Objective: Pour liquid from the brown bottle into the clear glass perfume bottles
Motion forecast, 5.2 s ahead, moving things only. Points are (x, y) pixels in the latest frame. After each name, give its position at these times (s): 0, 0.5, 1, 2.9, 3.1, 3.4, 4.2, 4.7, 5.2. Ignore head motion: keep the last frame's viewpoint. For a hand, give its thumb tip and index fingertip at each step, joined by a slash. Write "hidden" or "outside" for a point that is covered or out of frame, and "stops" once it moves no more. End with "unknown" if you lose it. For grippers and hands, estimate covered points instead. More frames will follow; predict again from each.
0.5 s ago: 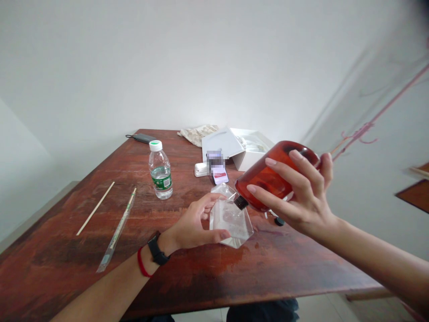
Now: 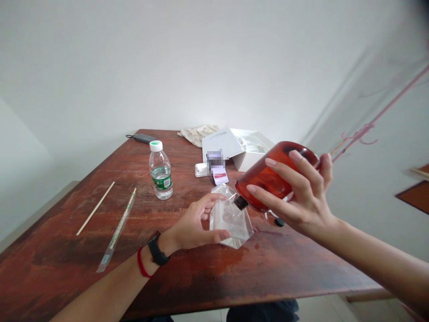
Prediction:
brown bottle: (276, 175) (275, 180) (270, 188) (249, 183) stops
square clear glass perfume bottle: (231, 221) (231, 220) (231, 221) (204, 189) (206, 189) (206, 190) (226, 213) (224, 223) (223, 220)
left hand: (235, 240)/(227, 202) (233, 238)/(227, 202) (233, 237)/(227, 203) (208, 196)/(194, 181) (209, 197)/(196, 182) (209, 197)/(197, 183) (229, 228)/(220, 198) (230, 242)/(221, 204) (227, 237)/(219, 201)
right hand: (260, 191)/(246, 190) (262, 194)/(249, 188) (263, 198)/(253, 187) (240, 188)/(254, 170) (240, 187)/(257, 169) (251, 181)/(273, 165) (237, 236)/(230, 193) (237, 256)/(226, 207) (231, 249)/(224, 205)

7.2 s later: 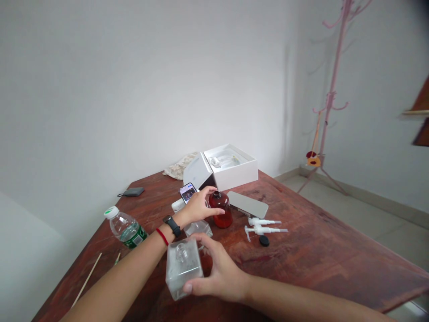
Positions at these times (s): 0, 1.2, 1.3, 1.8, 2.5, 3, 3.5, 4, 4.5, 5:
brown bottle: (221, 210) (179, 255) (179, 260) stops
square clear glass perfume bottle: (184, 267) (203, 220) (205, 217) (205, 221) (206, 223) (205, 228) (202, 231) (204, 229) (203, 229) (200, 232)
left hand: (225, 212)/(218, 190) (176, 260)/(169, 226) (176, 267)/(170, 231) (179, 274)/(172, 238) (178, 276)/(173, 237) (176, 276)/(175, 234) (177, 277)/(175, 236) (174, 275)/(175, 234) (171, 273)/(173, 233) (171, 271)/(172, 232)
right hand: (181, 299)/(183, 248) (198, 234)/(204, 207) (201, 226)/(206, 203) (202, 228)/(206, 206) (202, 230)/(207, 209) (200, 235)/(205, 212) (197, 239)/(203, 215) (200, 238)/(209, 213) (199, 239)/(208, 215) (198, 239)/(205, 215)

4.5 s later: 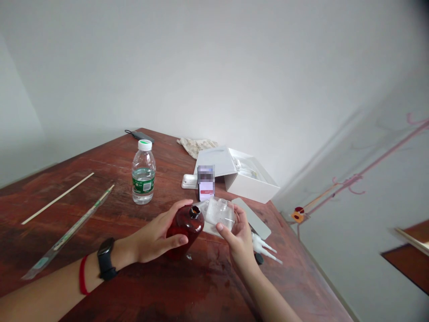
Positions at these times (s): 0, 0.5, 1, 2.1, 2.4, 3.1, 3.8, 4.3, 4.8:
square clear glass perfume bottle: (220, 216) (220, 218) (226, 214) (232, 215) (231, 216) (232, 216) (231, 221) (227, 222) (227, 222)
right hand: (216, 223)/(228, 207) (219, 223)/(228, 206) (230, 219)/(233, 200) (245, 211)/(231, 202) (248, 207)/(230, 203) (243, 215)/(231, 205) (247, 214)/(228, 208) (242, 216)/(226, 208) (241, 217)/(226, 209)

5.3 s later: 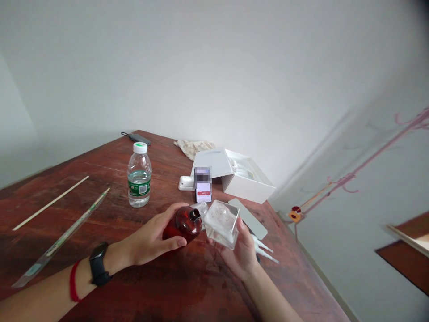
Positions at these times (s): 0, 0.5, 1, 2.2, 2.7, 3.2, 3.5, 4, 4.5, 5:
square clear glass perfume bottle: (222, 224) (222, 222) (230, 215) (224, 217) (229, 214) (226, 216) (227, 214) (224, 215) (221, 218) (221, 219)
right hand: (235, 218)/(221, 207) (235, 218)/(223, 204) (240, 212)/(231, 201) (232, 222)/(227, 201) (240, 216)/(231, 199) (238, 222)/(229, 200) (242, 219)/(227, 199) (234, 223)/(222, 201) (227, 227)/(218, 205) (222, 231)/(219, 206)

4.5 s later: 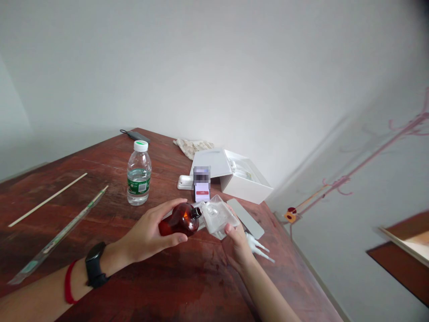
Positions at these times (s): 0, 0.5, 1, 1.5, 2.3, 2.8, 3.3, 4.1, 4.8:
left hand: (186, 238)/(186, 202) (187, 239)/(187, 204) (189, 243)/(188, 205) stops
right hand: (225, 226)/(217, 205) (220, 230)/(217, 206) (218, 233)/(220, 205) (217, 234)/(223, 204) (216, 236)/(224, 201) (216, 236)/(225, 199) (216, 235)/(225, 198) stops

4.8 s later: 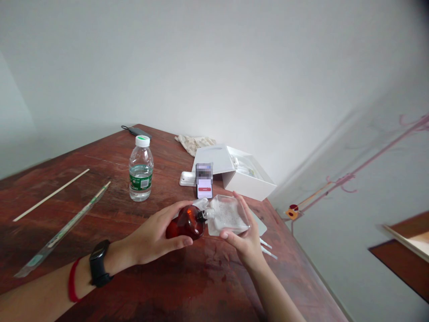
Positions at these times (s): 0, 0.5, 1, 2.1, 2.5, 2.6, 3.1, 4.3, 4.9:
right hand: (218, 233)/(231, 192) (218, 233)/(232, 192) (218, 233)/(232, 192) (217, 233)/(236, 192) (218, 232)/(237, 191) (218, 232)/(237, 191) (217, 232)/(239, 191) (219, 232)/(243, 209) (217, 235)/(242, 209)

